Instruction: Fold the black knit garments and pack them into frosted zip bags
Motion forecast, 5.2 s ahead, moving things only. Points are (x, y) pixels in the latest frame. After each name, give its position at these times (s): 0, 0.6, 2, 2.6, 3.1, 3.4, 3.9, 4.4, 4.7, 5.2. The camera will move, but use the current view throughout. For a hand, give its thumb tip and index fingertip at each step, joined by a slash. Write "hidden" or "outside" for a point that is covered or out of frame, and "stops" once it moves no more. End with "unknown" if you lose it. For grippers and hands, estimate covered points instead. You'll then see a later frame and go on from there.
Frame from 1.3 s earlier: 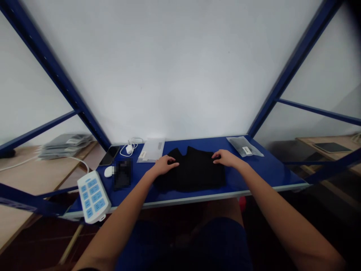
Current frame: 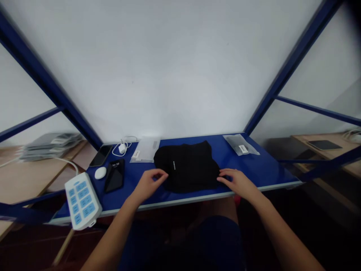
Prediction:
frosted zip bag: (241, 145) (241, 145) (182, 178) (177, 172) (177, 183) (174, 181) (174, 183) (175, 180) (172, 175) (142, 144)
black knit garment: (187, 166) (174, 165) stops
black knit garment: hidden hidden hidden hidden hidden hidden (176, 179) (180, 167) (186, 172) (210, 165)
left hand: (167, 177)/(168, 177) (165, 173)/(168, 171) (170, 169)/(173, 170) (156, 165)/(159, 166) (174, 184)/(167, 169) (174, 182)/(164, 165) (173, 186)/(166, 168) (161, 179)/(152, 167) (171, 183)/(173, 178) (139, 145)/(132, 139)

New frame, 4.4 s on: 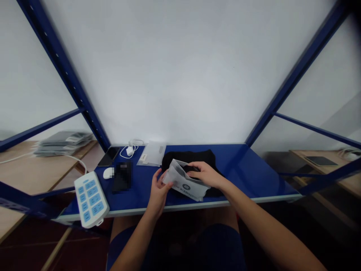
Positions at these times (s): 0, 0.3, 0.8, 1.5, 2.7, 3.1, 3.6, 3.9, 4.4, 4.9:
frosted zip bag: (186, 181) (183, 177) (152, 147) (153, 153) stops
black knit garment: (190, 170) (195, 176) (216, 171) (191, 173) (194, 173) (200, 128) (193, 173) stops
left hand: (171, 181)/(161, 170) (180, 186)/(181, 181) (149, 149)/(142, 142) (161, 149)/(162, 147) (168, 169)/(166, 165) (178, 123)/(174, 121) (178, 173)/(179, 172) (177, 158)/(177, 155) (171, 151)/(172, 151) (176, 150)/(175, 152)
right hand: (188, 173)/(185, 170) (194, 166)/(192, 166) (216, 164)/(215, 163) (210, 165)/(209, 158) (216, 159)/(212, 158) (229, 114)/(228, 121) (212, 178)/(211, 172) (196, 182)/(195, 174) (209, 152)/(205, 150) (204, 151)/(207, 151)

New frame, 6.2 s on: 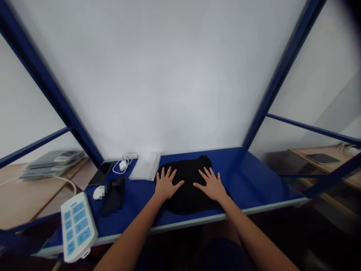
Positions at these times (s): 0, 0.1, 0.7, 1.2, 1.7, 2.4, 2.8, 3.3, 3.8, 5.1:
black knit garment: (188, 185) (188, 185) (187, 182) (187, 182) (188, 182) (189, 184) (190, 184) (189, 179) (192, 191) (181, 189)
left hand: (182, 182)/(176, 170) (182, 182)/(176, 169) (182, 178)/(176, 168) (180, 178)/(175, 168) (180, 178)/(175, 167) (167, 162)/(168, 161) (166, 163)/(167, 164) (167, 164)/(167, 163) (168, 199)/(171, 197) (159, 183)/(151, 178)

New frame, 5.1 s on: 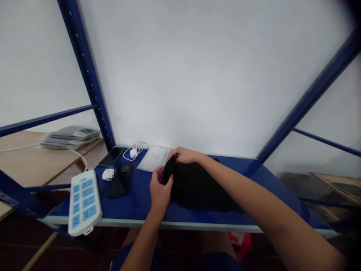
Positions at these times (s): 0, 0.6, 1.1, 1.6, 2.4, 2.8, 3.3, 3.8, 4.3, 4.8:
frosted zip bag: (155, 158) (155, 158) (155, 158) (155, 158) (155, 158) (155, 158) (155, 157) (157, 156) (177, 170) (175, 167)
black knit garment: (195, 186) (219, 185) (193, 184) (191, 175) (208, 185) (206, 170) (207, 176) (196, 178) (191, 182) (196, 185)
left hand: (172, 175)/(164, 168) (223, 203)/(227, 191) (196, 186)/(192, 185) (192, 180)/(192, 177) (206, 180)/(198, 169) (207, 171)/(199, 161) (171, 157)/(167, 155) (169, 161)/(169, 162) (184, 164)/(184, 166) (174, 158)/(174, 160)
right hand: (176, 163)/(169, 163) (229, 174)/(216, 176) (204, 179)/(192, 178) (198, 169)/(191, 169) (215, 185)/(210, 184) (213, 173)/(215, 163) (204, 167)/(201, 164) (193, 179)/(191, 163) (191, 186)/(186, 165) (198, 188)/(190, 177)

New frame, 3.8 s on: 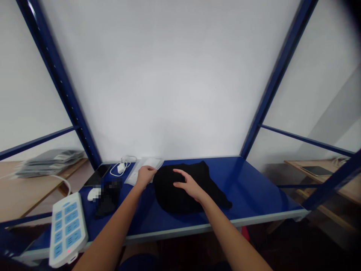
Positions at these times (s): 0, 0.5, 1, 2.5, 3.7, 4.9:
frosted zip bag: (144, 169) (162, 178) (160, 176) (175, 188) (178, 199) (173, 204)
black knit garment: (179, 183) (174, 188) (180, 190) (182, 194) (177, 198) (170, 208)
left hand: (156, 171)/(156, 172) (166, 172)/(167, 174) (156, 168)/(157, 170) (183, 193)/(185, 196) (160, 198)/(159, 194) (158, 199)/(159, 199)
right hand: (176, 184)/(174, 170) (175, 192)/(168, 173) (182, 193)/(174, 184) (178, 187)/(179, 177) (195, 186)/(196, 187) (171, 192)/(168, 196)

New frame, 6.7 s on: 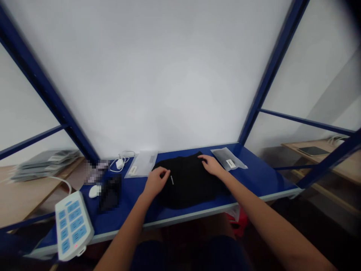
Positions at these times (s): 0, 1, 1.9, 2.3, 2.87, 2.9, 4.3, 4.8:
black knit garment: (188, 180) (181, 173) (161, 193) (164, 191) (199, 183) (200, 182) (177, 197) (181, 211)
left hand: (169, 173)/(169, 175) (164, 185)/(167, 183) (153, 189)/(142, 182) (181, 182)/(177, 170) (218, 204)/(215, 189) (213, 201)/(211, 189) (190, 211)/(194, 206) (194, 201)/(186, 189)
right hand: (203, 162)/(197, 158) (219, 172)/(214, 170) (157, 180)/(149, 180) (184, 162)/(177, 164) (194, 172)/(187, 166) (193, 175)/(185, 168) (207, 211)/(195, 198) (209, 206)/(198, 203)

